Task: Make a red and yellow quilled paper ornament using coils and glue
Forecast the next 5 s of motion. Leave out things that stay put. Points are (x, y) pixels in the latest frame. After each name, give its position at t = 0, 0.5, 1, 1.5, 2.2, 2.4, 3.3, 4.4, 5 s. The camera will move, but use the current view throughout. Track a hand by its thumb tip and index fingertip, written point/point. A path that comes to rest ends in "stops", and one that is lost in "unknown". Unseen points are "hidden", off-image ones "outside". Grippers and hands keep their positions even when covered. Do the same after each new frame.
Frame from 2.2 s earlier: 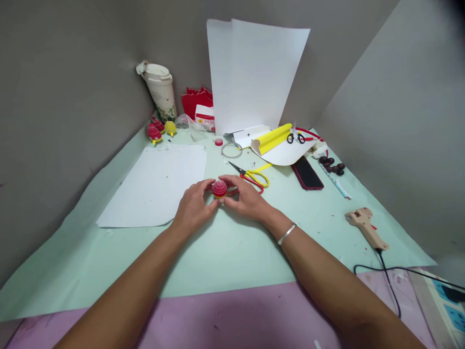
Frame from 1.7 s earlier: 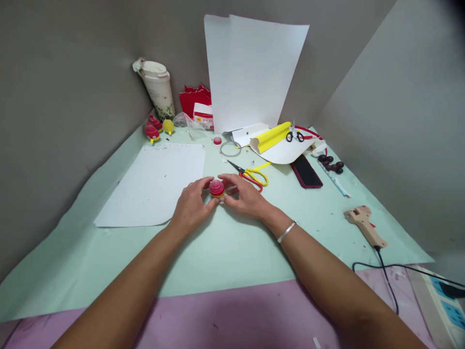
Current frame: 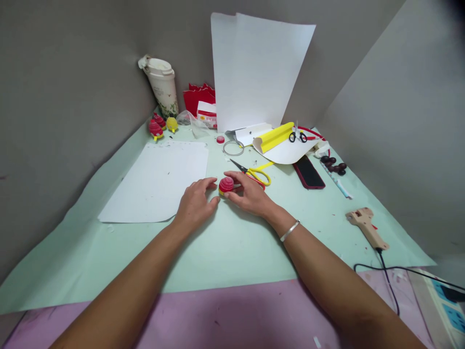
red quilled paper dome: (227, 184) (223, 184) (222, 184) (225, 184) (231, 172) (234, 170) (226, 183) stops
yellow quilled paper dome: (223, 194) (223, 195) (222, 194) (222, 194) (224, 181) (227, 178) (223, 192) stops
left hand: (217, 197)/(218, 180) (217, 196)/(218, 181) (218, 196)/(219, 180) (219, 196)/(219, 180) (220, 188)/(222, 188) (223, 189)/(222, 188) (216, 192)/(216, 186) (215, 194)/(220, 184) (221, 196)/(220, 182)
right hand: (225, 194)/(223, 175) (224, 196)/(220, 175) (224, 198)/(220, 176) (225, 196)/(221, 177) (230, 183)/(230, 167) (234, 178)/(230, 171) (227, 194)/(224, 175) stops

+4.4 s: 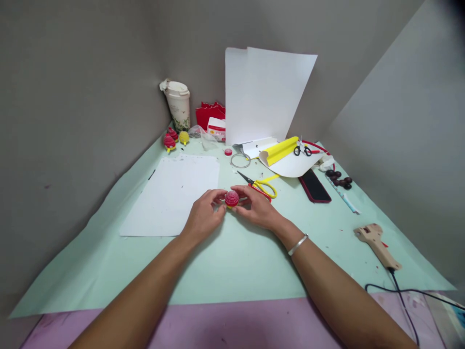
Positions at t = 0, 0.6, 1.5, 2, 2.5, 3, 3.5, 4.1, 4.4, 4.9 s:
scissors with red and yellow handles: (257, 185) (257, 185) (257, 185) (257, 185) (257, 185) (257, 185) (252, 182) (236, 192) stops
right hand: (233, 209)/(230, 189) (234, 207)/(230, 188) (232, 209)/(229, 190) (232, 208)/(229, 191) (233, 209)/(229, 189) (234, 209)/(228, 190) (260, 191)/(258, 189) (244, 193)/(237, 188) (245, 195)/(236, 188) (239, 204)/(231, 187)

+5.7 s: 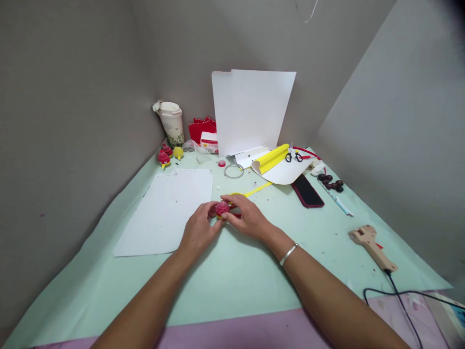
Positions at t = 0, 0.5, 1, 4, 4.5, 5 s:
left hand: (224, 217)/(221, 205) (224, 217)/(220, 206) (223, 221)/(216, 201) (202, 218)/(196, 214) (203, 221)/(199, 218) (211, 214)/(201, 206)
right hand: (224, 214)/(219, 198) (225, 216)/(220, 199) (237, 200)/(233, 190) (251, 302)/(258, 312) unknown

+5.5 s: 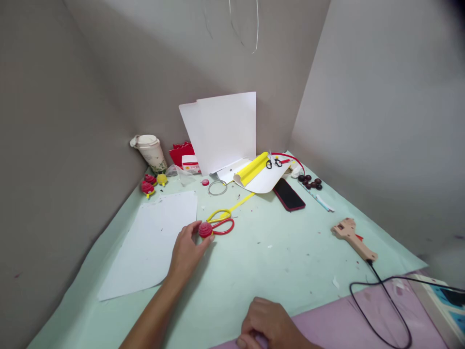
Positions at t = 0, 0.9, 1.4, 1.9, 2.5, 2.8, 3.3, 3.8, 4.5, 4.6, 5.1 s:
red quilled paper dome: (206, 230) (211, 251) (208, 246) (203, 245) (209, 255) stops
yellow quilled paper dome: (209, 238) (222, 258) (223, 256) (223, 258) (229, 255) (228, 255) (213, 267) (221, 271) (221, 263) stops
left hand: (212, 235)/(203, 223) (217, 260)/(222, 247) (212, 253)/(218, 245) (200, 247)/(212, 244) (211, 261)/(210, 247) (206, 258)/(209, 242) (208, 266)/(211, 259) (214, 267)/(220, 259) (214, 264)/(221, 255) (216, 264)/(221, 253) (226, 270)/(225, 251)
right hand: (241, 336)/(246, 346) (220, 267)/(225, 250) (224, 266)/(225, 250) (225, 271)/(225, 250) (228, 269)/(232, 250) (227, 269)/(230, 251) (231, 280)/(229, 254) (233, 275)/(227, 258) (223, 275)/(220, 256) (223, 272)/(220, 257) (230, 257)/(224, 256)

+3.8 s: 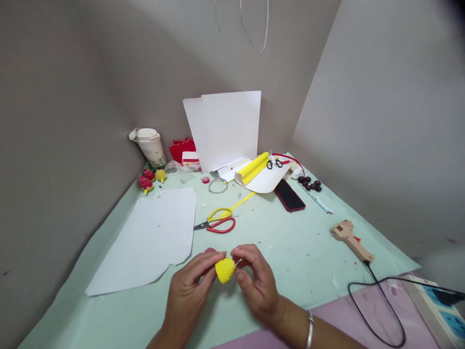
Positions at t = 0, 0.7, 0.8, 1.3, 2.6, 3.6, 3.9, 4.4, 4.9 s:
yellow quilled paper dome: (225, 269) (224, 262) (225, 262) (226, 261) (236, 269) (263, 283) (262, 283) (254, 277) (241, 272)
beige hot glue gun: (350, 238) (350, 238) (350, 238) (350, 238) (360, 222) (284, 282) (284, 287) (309, 274) (274, 281)
left hand: (217, 265)/(224, 257) (218, 262)/(224, 253) (220, 263)/(224, 252) (230, 269)/(228, 249) (241, 282)/(235, 258) (269, 288)/(269, 279) (267, 289)/(267, 280) (257, 289)/(252, 268) (244, 282)/(241, 262)
right hand: (238, 274)/(233, 256) (227, 274)/(224, 254) (227, 271)/(224, 256) (234, 255)/(227, 254) (356, 233)/(358, 223) (281, 304)/(270, 278) (280, 310)/(270, 282) (294, 297)/(282, 281) (280, 306)/(275, 302)

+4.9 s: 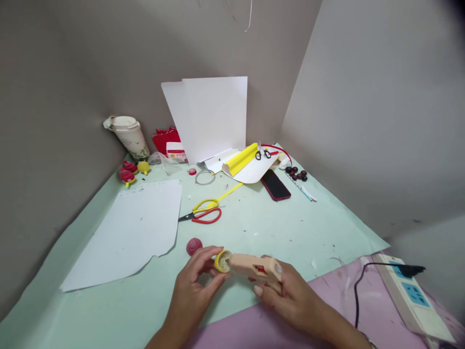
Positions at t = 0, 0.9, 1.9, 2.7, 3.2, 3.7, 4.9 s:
yellow quilled paper dome: (223, 261) (227, 265) (227, 264) (229, 266) (228, 265) (230, 268) (232, 268)
left hand: (225, 270)/(223, 251) (229, 273)/(230, 255) (228, 273)/(228, 254) (229, 275)/(231, 257) (229, 274)/(230, 256) (231, 276)/(233, 257) (233, 278)/(235, 258)
right hand: (258, 290)/(254, 287) (255, 289)/(245, 282) (260, 291)/(250, 288) (260, 295)/(250, 292) (259, 294)/(247, 288) (262, 295)/(251, 293) (263, 298)/(247, 291)

